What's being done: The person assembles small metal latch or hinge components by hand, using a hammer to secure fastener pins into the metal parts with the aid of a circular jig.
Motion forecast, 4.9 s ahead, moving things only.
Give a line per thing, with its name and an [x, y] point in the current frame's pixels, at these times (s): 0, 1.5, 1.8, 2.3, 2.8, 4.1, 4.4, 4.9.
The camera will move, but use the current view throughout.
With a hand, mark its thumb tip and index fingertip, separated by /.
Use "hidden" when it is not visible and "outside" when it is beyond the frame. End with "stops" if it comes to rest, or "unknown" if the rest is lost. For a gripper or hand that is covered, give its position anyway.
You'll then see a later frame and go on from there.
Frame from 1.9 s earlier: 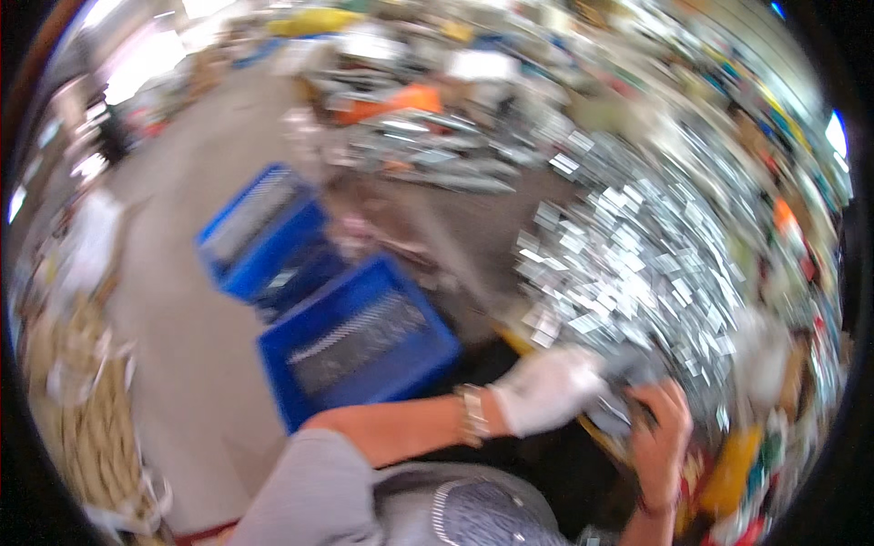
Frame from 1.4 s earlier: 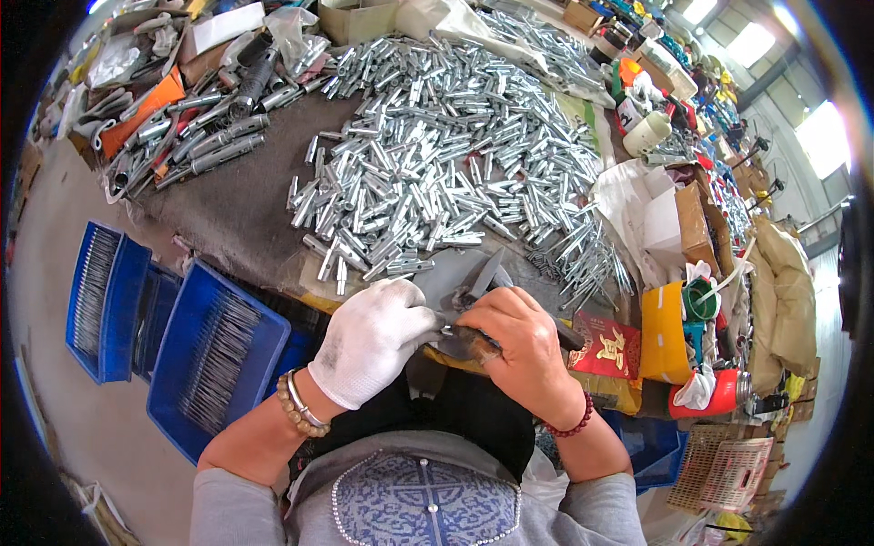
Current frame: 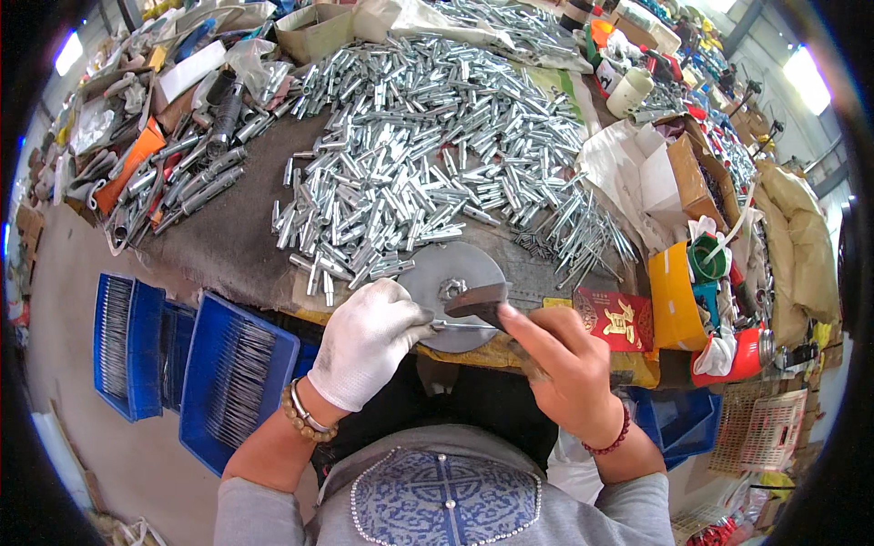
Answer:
hammer with dark handle: [503, 311] [486, 287] stops
silver latch sleeve with rod: [445, 325] [433, 335] [285, 352] [229, 426] [241, 338] hidden hidden hidden
silver latch sleeve: hidden hidden hidden hidden hidden hidden [325, 283] [372, 299]
left hand: [423, 334]/[422, 321] [430, 356]/[405, 307] [287, 359]/[264, 336] [234, 425]/[221, 421] [246, 337]/[236, 331] [338, 282]/[315, 258] [333, 291]/[321, 276] [427, 329]/[436, 317]
right hand: [532, 349]/[501, 304] [458, 407]/[444, 369] [514, 333]/[507, 299] [532, 323]/[527, 294] [530, 331]/[523, 308] [491, 376]/[484, 349] [553, 341]/[553, 314] [600, 285]/[604, 245]

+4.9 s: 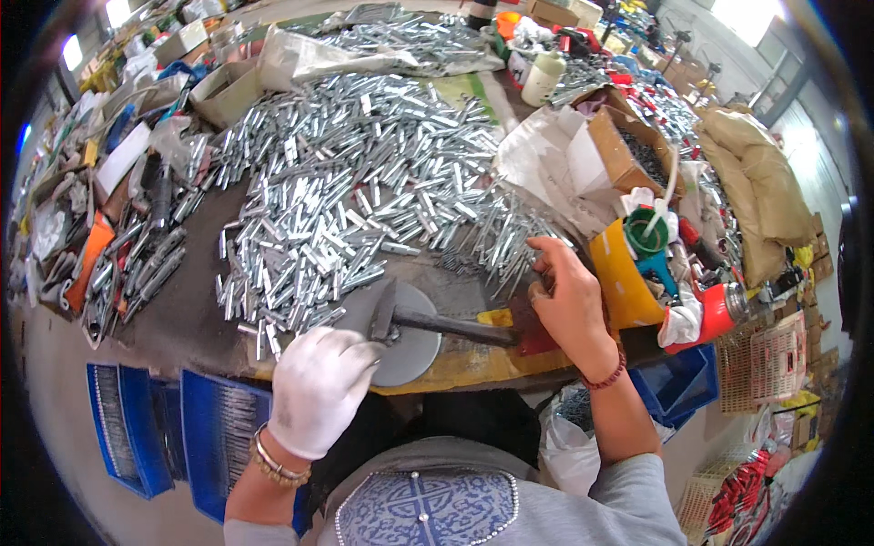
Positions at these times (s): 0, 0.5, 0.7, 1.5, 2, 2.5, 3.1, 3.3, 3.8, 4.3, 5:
hammer with dark handle: [421, 322] [421, 322] [421, 322] [421, 322] [421, 322] [421, 322] [421, 322] [421, 322] [421, 322] [421, 322] [431, 340]
silver latch sleeve: [318, 349] [367, 355] [365, 355] [374, 364] [376, 366] [378, 362] stops
right hand: [541, 285]/[534, 245] [451, 367]/[432, 346] [445, 366]/[433, 355] [444, 366]/[421, 357] [456, 277]/[455, 262] [442, 324]/[431, 304] [485, 292]/[475, 278] [455, 327]/[441, 309] [421, 362]/[396, 348] [404, 368]/[392, 358] [473, 367]/[427, 335]

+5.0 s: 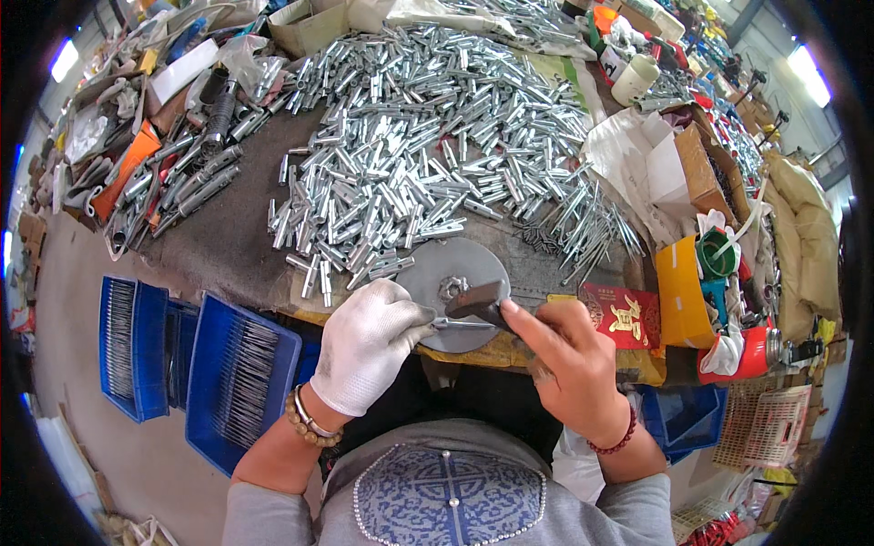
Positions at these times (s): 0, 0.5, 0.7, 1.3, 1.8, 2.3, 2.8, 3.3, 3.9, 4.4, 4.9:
hammer with dark handle: [500, 311] [492, 326] [508, 314] [487, 285] stops
silver latch sleeve: [438, 322] [435, 324] [437, 322] [434, 328] [437, 330] [389, 332] [253, 336] hidden hidden hidden hidden
thin metal rod: [471, 325] [470, 324] [470, 323] [471, 327] [451, 373] [406, 390] hidden hidden hidden hidden hidden
silver latch sleeve: hidden hidden hidden hidden hidden hidden hidden hidden hidden [317, 285] [427, 332]
left hand: [425, 333]/[426, 319] [422, 332]/[423, 318] [423, 333]/[424, 319] [422, 338]/[420, 324] [415, 359]/[403, 319] [396, 357]/[366, 312] [261, 336]/[251, 333] [252, 314]/[239, 315] [303, 302]/[287, 268] [330, 300]/[316, 256] [434, 342]/[428, 330]
right hand: [533, 348]/[503, 304] [528, 362]/[489, 322] [531, 352]/[502, 307] [530, 320]/[499, 278] [459, 405]/[458, 375] [465, 405]/[452, 361] [526, 354]/[531, 316] [518, 357]/[529, 321] [496, 369]/[497, 331] [596, 293]/[591, 279] [551, 314]/[561, 283]

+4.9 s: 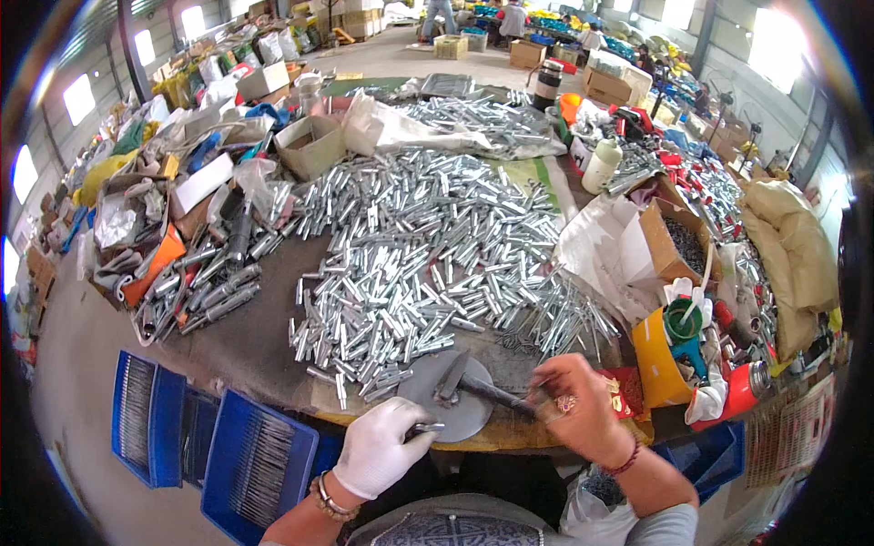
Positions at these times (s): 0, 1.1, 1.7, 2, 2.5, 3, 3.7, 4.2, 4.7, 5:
hammer with dark handle: [478, 388] [478, 388] [478, 388] [478, 388] [478, 388] [478, 388] [478, 388] [477, 381] [491, 408] [484, 413]
right hand: [531, 402]/[536, 376] [494, 432]/[483, 424] [487, 433]/[475, 423] [478, 429]/[471, 423] [513, 357]/[514, 342] [468, 429]/[459, 412] [456, 440]/[450, 424] [477, 421]/[462, 392] [526, 434]/[493, 394] [513, 436]/[485, 404]

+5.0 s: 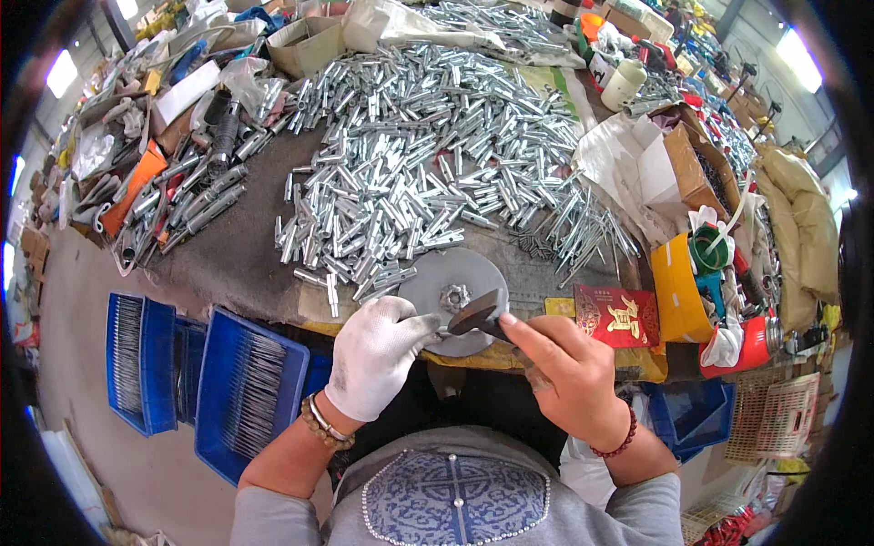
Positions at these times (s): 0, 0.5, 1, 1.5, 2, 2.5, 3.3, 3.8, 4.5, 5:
hammer with dark handle: [500, 328] [498, 311] [497, 296] stops
silver latch sleeve: [441, 330] [441, 337] [431, 340] [415, 346] [259, 370] hidden hidden hidden hidden hidden
thin metal rod: [476, 337] [478, 338] [459, 375] [435, 391] hidden hidden hidden hidden hidden hidden
silver latch sleeve: hidden hidden hidden hidden hidden hidden [311, 287] [420, 342] [433, 342] [440, 336]
thin metal rod: hidden hidden hidden hidden hidden hidden hidden hidden [483, 339] [466, 335]
left hand: [428, 342]/[437, 321] [428, 347]/[433, 327] [426, 361]/[428, 335] [422, 367]/[388, 320] [267, 371]/[258, 365] [260, 336]/[251, 337] [324, 307]/[301, 271] [415, 351]/[419, 332] [435, 352]/[429, 340] [429, 342]/[431, 331]
right hand: [529, 358]/[503, 316] [526, 342]/[500, 297] [472, 404]/[471, 376] [448, 422]/[442, 390] [510, 349]/[527, 311] [515, 356]/[544, 311] [543, 339]/[544, 312] [553, 307]/[558, 293] [515, 353]/[500, 334] [497, 350]/[485, 333]

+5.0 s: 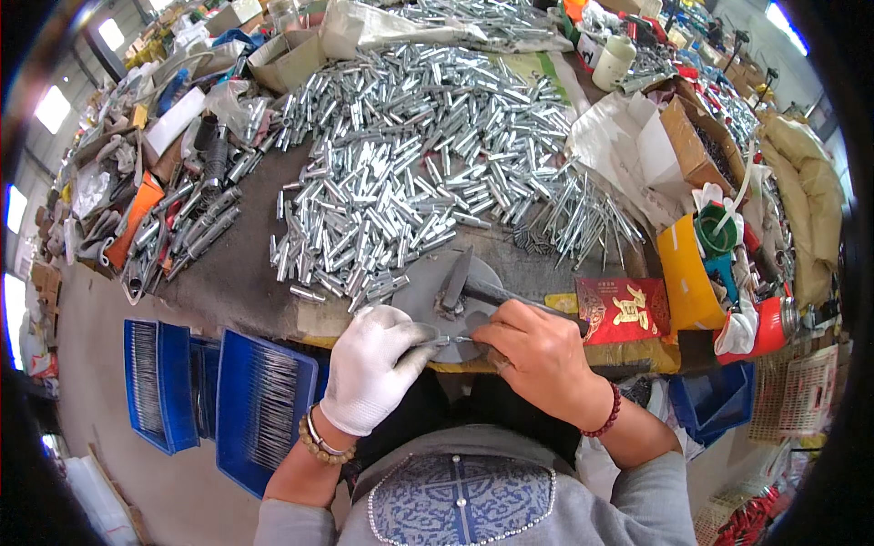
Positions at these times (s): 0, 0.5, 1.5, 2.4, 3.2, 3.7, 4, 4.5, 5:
hammer with dark handle: [489, 293] [489, 293] [489, 293] [489, 293] [489, 293] [489, 293] [493, 297] [489, 331] [492, 304]
silver latch sleeve: [437, 341] [431, 338] [432, 344] [416, 348] [428, 346] [437, 338] [439, 342] stops
thin metal rod: [463, 339] [456, 337] [479, 337] hidden hidden [462, 337] [478, 338] [466, 341] [468, 368]
right hand: [496, 351]/[482, 336] [495, 353]/[476, 336] [532, 265]/[524, 255] [442, 355]/[408, 323] [459, 354]/[426, 310] [477, 338]/[444, 292] [527, 323]/[498, 283] [524, 359]/[484, 319] [495, 388]/[491, 368]

